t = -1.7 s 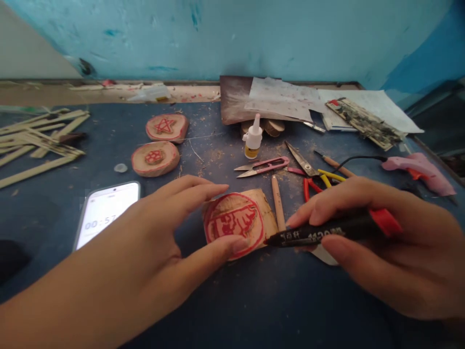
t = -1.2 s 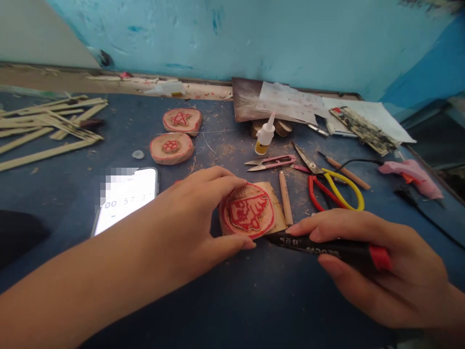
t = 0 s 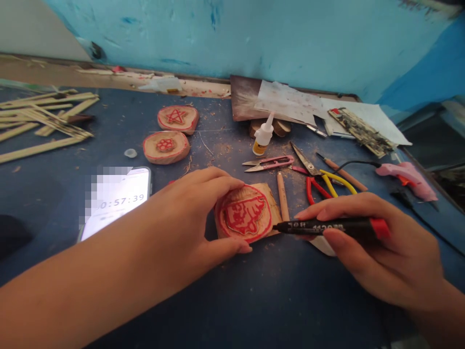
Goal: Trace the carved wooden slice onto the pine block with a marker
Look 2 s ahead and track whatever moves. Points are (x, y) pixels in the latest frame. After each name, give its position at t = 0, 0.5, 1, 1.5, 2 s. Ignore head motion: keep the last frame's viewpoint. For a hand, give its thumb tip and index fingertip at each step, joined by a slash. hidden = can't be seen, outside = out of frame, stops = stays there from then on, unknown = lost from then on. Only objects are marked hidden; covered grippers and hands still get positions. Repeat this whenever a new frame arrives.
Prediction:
black marker with red end: (332, 228) (331, 240) (339, 247) (298, 308) (268, 292)
left hand: (253, 241)/(247, 191) (251, 241)/(246, 194) (254, 241)/(246, 191) (245, 240)/(244, 196) (241, 235)/(243, 198)
right hand: (316, 231)/(315, 215) (313, 249)/(314, 232) (321, 251)/(326, 235) (306, 320)/(293, 311) (292, 329)/(272, 315)

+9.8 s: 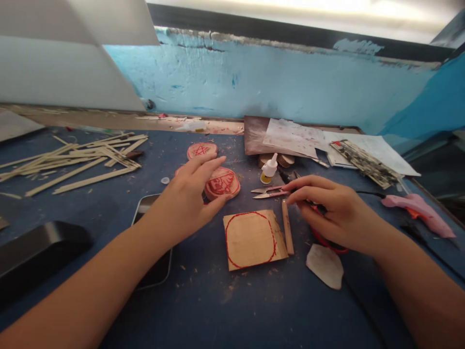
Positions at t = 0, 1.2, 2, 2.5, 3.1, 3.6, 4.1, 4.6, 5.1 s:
black marker with red end: (292, 184) (297, 184) (301, 180) (301, 179) (309, 168) (311, 171) (314, 172) (311, 176) (311, 171)
large wooden slice with red carved emblem: (221, 184) hidden (133, 169) (140, 172) (152, 144) (207, 147) (199, 141) stops
wooden slice with small red flower carving: hidden (194, 175) (194, 175) (194, 175) (194, 175) (194, 175) (194, 175) (184, 171) (192, 133)
right hand: (301, 204)/(287, 207) (299, 207)/(288, 210) (297, 208)/(293, 199) (301, 195)/(296, 186) (306, 186)/(302, 173) stops

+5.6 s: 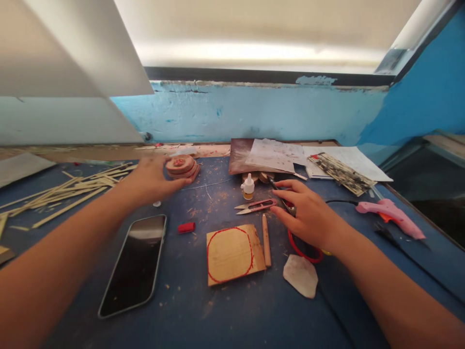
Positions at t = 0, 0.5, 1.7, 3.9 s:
black marker with red end: (282, 195) (284, 186) (294, 174) (291, 181)
smartphone: (134, 264) (134, 268) (170, 237) (170, 237)
left hand: (186, 179)/(176, 166) (173, 233)/(141, 209) (194, 162)/(180, 158) (195, 166)/(188, 161)
right hand: (273, 206)/(270, 193) (278, 197)/(275, 178) (291, 185)/(286, 169) (286, 190)/(280, 175)

